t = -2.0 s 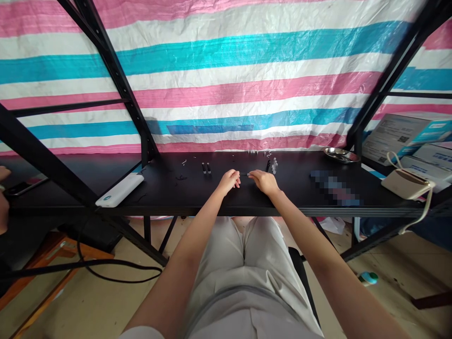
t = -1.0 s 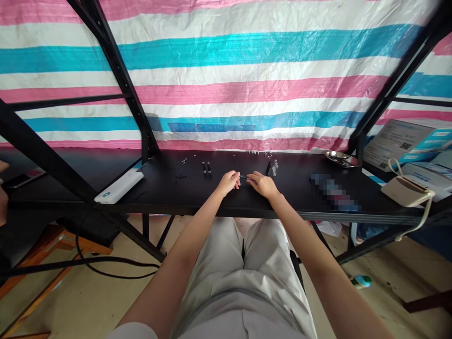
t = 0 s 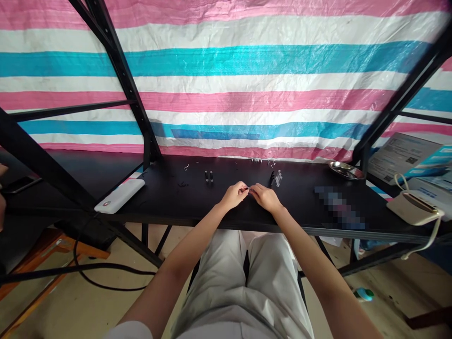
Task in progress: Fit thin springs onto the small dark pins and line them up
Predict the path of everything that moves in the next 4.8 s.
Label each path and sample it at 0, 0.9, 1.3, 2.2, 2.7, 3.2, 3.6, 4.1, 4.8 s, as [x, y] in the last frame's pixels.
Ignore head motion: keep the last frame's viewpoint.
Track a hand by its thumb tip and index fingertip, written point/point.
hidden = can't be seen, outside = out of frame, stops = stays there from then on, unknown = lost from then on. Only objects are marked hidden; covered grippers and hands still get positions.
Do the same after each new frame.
small dark pin: [248, 189] [272, 180] [272, 180] hidden hidden hidden hidden hidden hidden
small dark pin: [212, 176] [212, 176] [212, 176] [212, 176] [212, 176] [238, 168] [245, 177] [246, 184] [246, 186]
thin silvery spring: [212, 180] [212, 180] [212, 180] [212, 180] [213, 180] [245, 171] [252, 178] [253, 184] [252, 186]
left hand: [249, 191]/[247, 190] [239, 190]/[238, 195] [238, 190]/[237, 194] [237, 195]/[238, 194] [213, 177]/[213, 172] [235, 169]/[238, 168] [246, 179]/[246, 178] [249, 185]/[247, 184] [244, 182]/[245, 191]
right hand: [251, 192]/[249, 190] [271, 185]/[272, 187] [270, 186]/[271, 188] [276, 189]/[281, 189] [276, 185]/[277, 186] [260, 176]/[258, 174] [259, 179]/[257, 182] [260, 181]/[257, 191] [257, 182]/[255, 194]

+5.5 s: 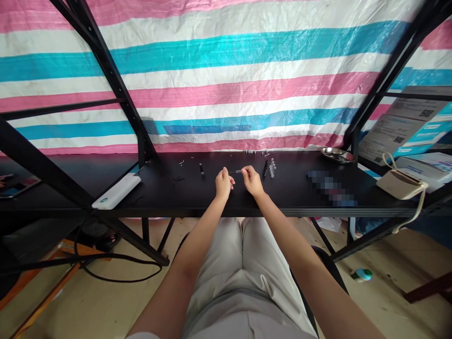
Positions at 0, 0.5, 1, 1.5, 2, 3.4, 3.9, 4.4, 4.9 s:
small dark pin: [230, 173] [222, 171] [237, 175] [254, 177] [265, 169] hidden hidden hidden hidden
thin silvery spring: [239, 171] [237, 174] [238, 172] [255, 169] [270, 171] hidden hidden hidden hidden
small dark pin: [201, 169] [201, 169] [201, 169] [201, 169] [201, 169] [201, 169] [200, 169] [224, 169] [237, 177]
thin silvery spring: [201, 172] [201, 172] [201, 172] [201, 172] [201, 172] [201, 172] [215, 172] [230, 171] [242, 176]
left hand: [226, 167]/[230, 177] [220, 170]/[221, 173] [235, 174]/[236, 176] [239, 177]/[239, 176] [240, 179]/[240, 178] [223, 171]/[216, 166] [211, 168]/[204, 165] [229, 165]/[230, 168] [241, 178]/[240, 176]
right hand: [243, 170]/[241, 173] [242, 174]/[240, 174] [239, 177]/[237, 175] [254, 178]/[255, 179] [265, 175]/[266, 176] [256, 167]/[256, 171] [242, 174]/[242, 179] stops

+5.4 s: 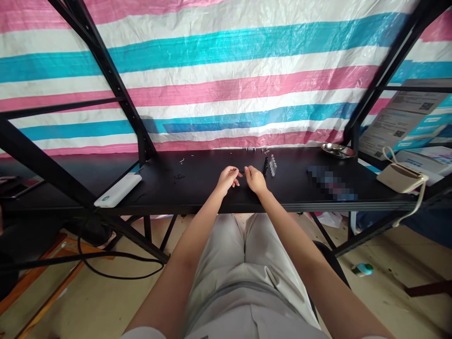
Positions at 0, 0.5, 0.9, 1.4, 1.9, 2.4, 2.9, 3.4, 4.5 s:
small dark pin: [238, 171] [235, 172] [230, 171] [238, 175] [244, 177] [266, 168] hidden hidden [254, 171]
thin silvery spring: [244, 172] [242, 172] [243, 167] [240, 169] [248, 170] [270, 172] [272, 176] stops
left hand: [240, 169]/[238, 171] [234, 167]/[233, 171] [230, 168]/[229, 169] [241, 175]/[239, 174] [244, 174]/[241, 175] [243, 175]/[241, 177] [243, 175]/[241, 178] [245, 182]/[246, 183] [254, 171]/[255, 169]
right hand: [246, 168]/[245, 175] [242, 172]/[242, 172] [248, 170]/[246, 169] [242, 176]/[239, 174] [246, 178]/[247, 179] [265, 175]/[266, 177] [271, 178]/[272, 179] stops

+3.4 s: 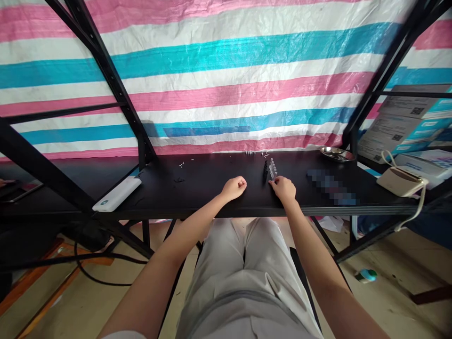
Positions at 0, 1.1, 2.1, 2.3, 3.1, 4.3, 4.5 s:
small dark pin: hidden [254, 175] [226, 173] [226, 173] [230, 172] [234, 176] [227, 172]
thin silvery spring: [273, 179] [273, 180] [240, 170] [239, 170] [237, 170] [236, 171] [228, 168]
left hand: [245, 186]/[246, 187] [253, 175]/[255, 173] [228, 171]/[229, 170] [228, 171]/[229, 170] [230, 176]/[233, 164] [240, 178]/[239, 179] [231, 174]/[229, 175]
right hand: [270, 182]/[274, 182] [271, 182]/[274, 183] [244, 176]/[241, 174] [244, 176]/[240, 174] [243, 175]/[240, 173] [237, 180]/[240, 183] [235, 181]/[240, 186]

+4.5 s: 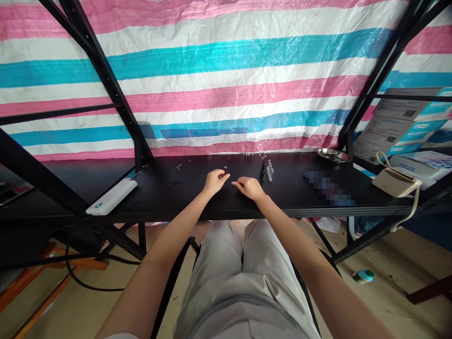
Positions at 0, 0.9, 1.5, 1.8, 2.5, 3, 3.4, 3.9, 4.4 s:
small dark pin: hidden hidden hidden hidden hidden hidden hidden [258, 176] [233, 173]
small dark pin: [225, 174] [197, 174] stops
thin silvery spring: [226, 169] [197, 170] [196, 171] [197, 173] [198, 178] stops
left hand: [228, 176]/[227, 177] [201, 177]/[199, 177] [201, 178]/[199, 177] [201, 177]/[190, 168] [222, 181]/[227, 173] [249, 182]/[257, 172] [259, 182]/[265, 170] [258, 179]/[257, 179] [234, 174]/[235, 174]
right hand: [233, 183]/[238, 188] [236, 179]/[241, 187] [281, 167]/[280, 164] [280, 180]/[277, 179] [272, 181]/[272, 181] [270, 181]/[271, 181] [270, 180]/[272, 180] [271, 181]/[272, 181] [267, 183]/[267, 184]

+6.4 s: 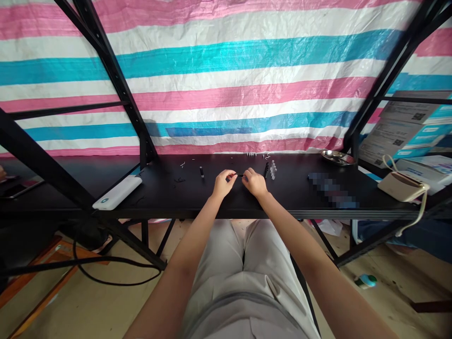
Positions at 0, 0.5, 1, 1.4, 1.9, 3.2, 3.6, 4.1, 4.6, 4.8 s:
small dark pin: hidden hidden hidden hidden hidden hidden hidden [263, 172] [233, 172] [234, 172]
small dark pin: [232, 176] [233, 176] [234, 177] [216, 172] [207, 172] stops
thin silvery spring: [240, 176] [236, 172] [236, 173] [216, 168] [207, 168] [208, 175] stops
left hand: [235, 176]/[236, 174] [237, 176]/[236, 175] [238, 179]/[236, 178] [219, 174]/[219, 175] [210, 175]/[208, 176] [239, 184]/[241, 182] [259, 180]/[265, 165] [261, 175]/[262, 175] [234, 173]/[234, 172] [233, 173]/[234, 171]
right hand: [244, 177]/[244, 177] [239, 178]/[241, 178] [238, 181]/[238, 179] [238, 180]/[238, 179] [239, 180]/[238, 180] [273, 167]/[282, 166] [272, 177]/[274, 178] [272, 177]/[274, 178] [261, 177]/[261, 178] [251, 174]/[252, 175]

